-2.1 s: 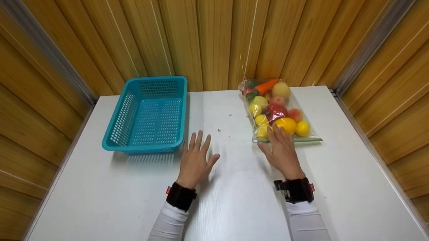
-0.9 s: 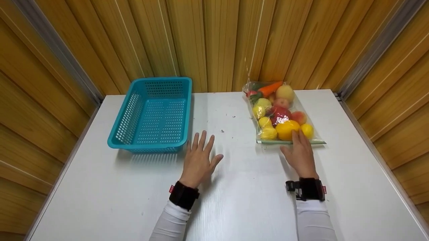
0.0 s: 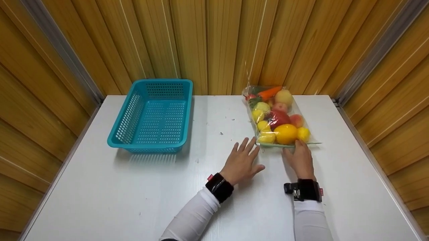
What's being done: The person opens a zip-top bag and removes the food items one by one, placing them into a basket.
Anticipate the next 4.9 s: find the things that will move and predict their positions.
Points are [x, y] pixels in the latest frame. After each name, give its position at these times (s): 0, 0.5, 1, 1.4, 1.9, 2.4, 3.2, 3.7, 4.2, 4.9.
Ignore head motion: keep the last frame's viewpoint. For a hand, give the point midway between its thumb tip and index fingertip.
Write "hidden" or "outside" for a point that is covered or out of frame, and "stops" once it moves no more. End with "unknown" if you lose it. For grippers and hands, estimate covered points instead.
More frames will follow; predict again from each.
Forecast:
clear zip-top bag of produce: [278, 117] [274, 118] [267, 120] [257, 122] [248, 125] [243, 124] [241, 128] [240, 130] [241, 132] [244, 133]
yellow lemon: [267, 138] [260, 137] [250, 136] [243, 140] [235, 142] [231, 139] [235, 143] [235, 147] [235, 149] hidden
left hand: [265, 158] [260, 155] [247, 154] [238, 153] [229, 148] [225, 146] [227, 145] [230, 148] [233, 150] [236, 153]
right hand: [294, 146] [289, 149] [282, 151] [275, 153] [268, 152] [266, 150] [267, 153] [266, 159] [250, 156] [235, 152]

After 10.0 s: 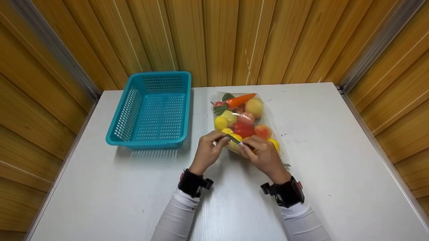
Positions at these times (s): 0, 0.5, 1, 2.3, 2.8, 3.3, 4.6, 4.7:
left hand: [234, 140] [233, 140] [231, 139] [228, 137] [227, 136] [225, 135] stops

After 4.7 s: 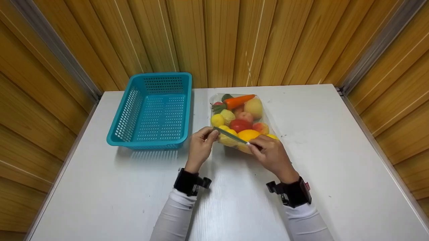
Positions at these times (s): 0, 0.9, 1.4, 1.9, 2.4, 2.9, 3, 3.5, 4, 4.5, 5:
right hand: [252, 147] [255, 147] [257, 148] [259, 148] [261, 147] [263, 147] [264, 147] [267, 148] [269, 148] stops

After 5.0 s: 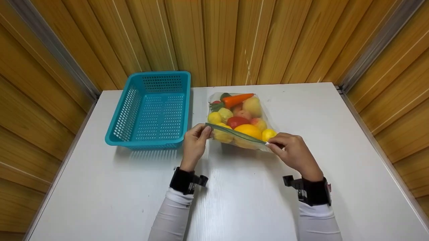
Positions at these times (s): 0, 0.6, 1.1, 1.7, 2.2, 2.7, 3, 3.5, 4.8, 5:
yellow lemon: [223, 134] [223, 134] [222, 134] [222, 134] [221, 133] [221, 133] [221, 133] [220, 132] [216, 129] [215, 127]
left hand: [215, 130] [214, 130] [214, 129] [212, 129] [212, 129] [211, 128] [210, 128] [210, 128] [204, 124] [201, 123]
right hand: [271, 147] [273, 148] [276, 148] [280, 147] [282, 147] [285, 145] [286, 145] [288, 143] [266, 163] [269, 153]

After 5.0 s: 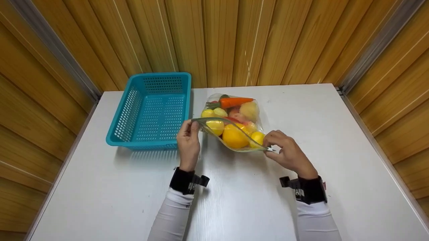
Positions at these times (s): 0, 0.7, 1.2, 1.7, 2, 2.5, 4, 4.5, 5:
yellow lemon: [214, 127] [222, 137] [219, 136] [218, 135] [220, 138] hidden [219, 145] stops
left hand: [201, 124] [221, 132] [217, 129] [214, 129] [219, 130] [234, 140] [224, 151] stops
right hand: [268, 153] [270, 140] [258, 153] [263, 143] [260, 144] stops

